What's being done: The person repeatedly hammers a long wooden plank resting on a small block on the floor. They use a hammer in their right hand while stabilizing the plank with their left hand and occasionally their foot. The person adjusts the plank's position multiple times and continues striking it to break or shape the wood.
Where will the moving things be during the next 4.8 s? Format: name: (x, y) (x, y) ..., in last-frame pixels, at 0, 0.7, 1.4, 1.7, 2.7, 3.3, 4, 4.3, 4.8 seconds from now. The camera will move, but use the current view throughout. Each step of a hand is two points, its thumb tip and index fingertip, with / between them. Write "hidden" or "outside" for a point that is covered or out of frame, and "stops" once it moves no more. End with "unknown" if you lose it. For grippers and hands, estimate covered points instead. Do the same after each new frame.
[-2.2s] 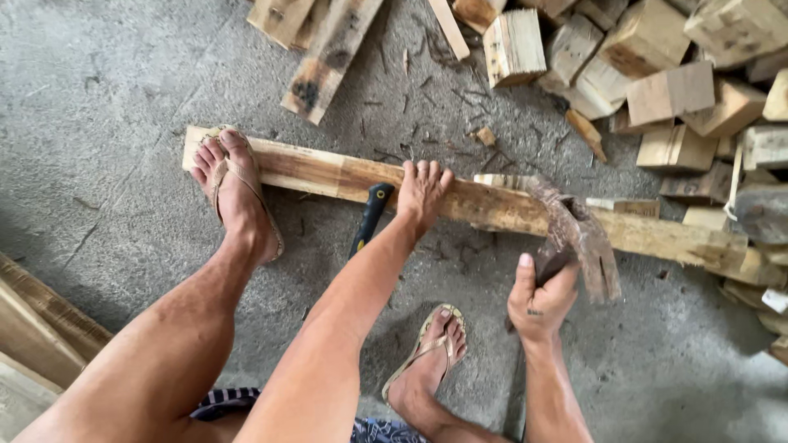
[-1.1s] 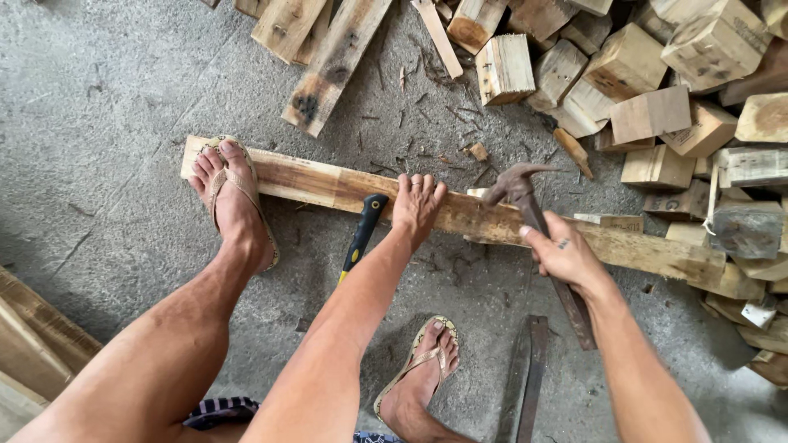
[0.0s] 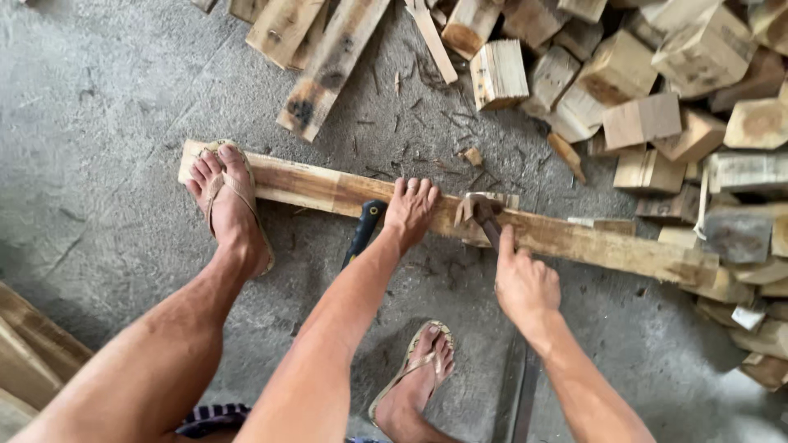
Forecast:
long wooden plank: (451, 215) (458, 214) (455, 217) (456, 217) (453, 217) (448, 213) (455, 214) (456, 214) (418, 233)
rusty claw hammer with metal handle: (500, 240) (510, 262) (502, 276) (501, 283) (474, 270) (484, 269) (493, 308) (511, 319) (495, 360)
left hand: (423, 214)/(433, 186) (423, 215)/(439, 190) (411, 210)/(424, 183) (411, 211)/(423, 181) (403, 215)/(414, 180) (402, 209)/(418, 178) (402, 211)/(421, 177) (399, 221)/(418, 181) (392, 234)/(401, 221)
right hand: (507, 270)/(503, 221) (509, 278)/(496, 234) (510, 265)/(495, 264) (509, 259)/(498, 262) (467, 280)/(462, 256) (472, 282)/(452, 259) (479, 313)/(489, 284) (507, 318)/(515, 299) (487, 350)/(496, 341)

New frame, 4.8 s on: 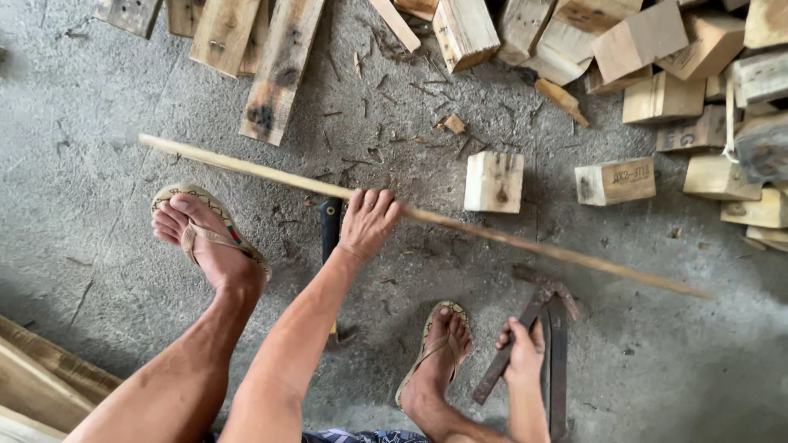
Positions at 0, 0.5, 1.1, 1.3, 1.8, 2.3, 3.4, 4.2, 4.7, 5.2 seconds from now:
long wooden plank: (416, 213) (412, 239) (439, 206) (458, 202) (452, 204) (449, 204) (434, 214) (439, 215) (443, 212) (439, 208)
rusty claw hammer with metal handle: (522, 327) (514, 346) (516, 334) (535, 328) (580, 295) (508, 197) (478, 164) (508, 180) (496, 191) (512, 186)
left hand: (390, 219)/(396, 204) (383, 236)/(386, 228) (409, 188)/(383, 190) (414, 181)/(388, 176) (418, 182)/(392, 179) (417, 182)/(381, 174) (406, 235)/(378, 184) (406, 234)/(377, 186) (413, 232)/(385, 184) (422, 228)/(389, 178)
right hand: (512, 319)/(521, 308) (516, 326)/(520, 310) (514, 320)/(518, 310) (533, 324)/(541, 305) (582, 285)/(585, 282) (496, 167)/(508, 183) (455, 147)/(468, 158) (485, 157)/(498, 172) (463, 179)/(481, 189) (478, 159)/(498, 171)

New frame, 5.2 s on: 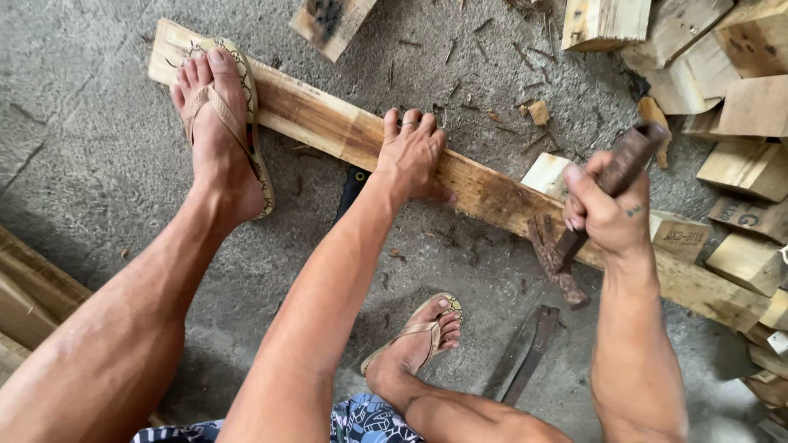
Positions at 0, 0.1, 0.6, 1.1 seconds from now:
rusty claw hammer with metal handle: (589, 212) (575, 187) (568, 216) (582, 205)
right hand: (564, 165)/(580, 188) (560, 151)/(573, 174) (551, 183)/(566, 205) (616, 145)/(607, 161)

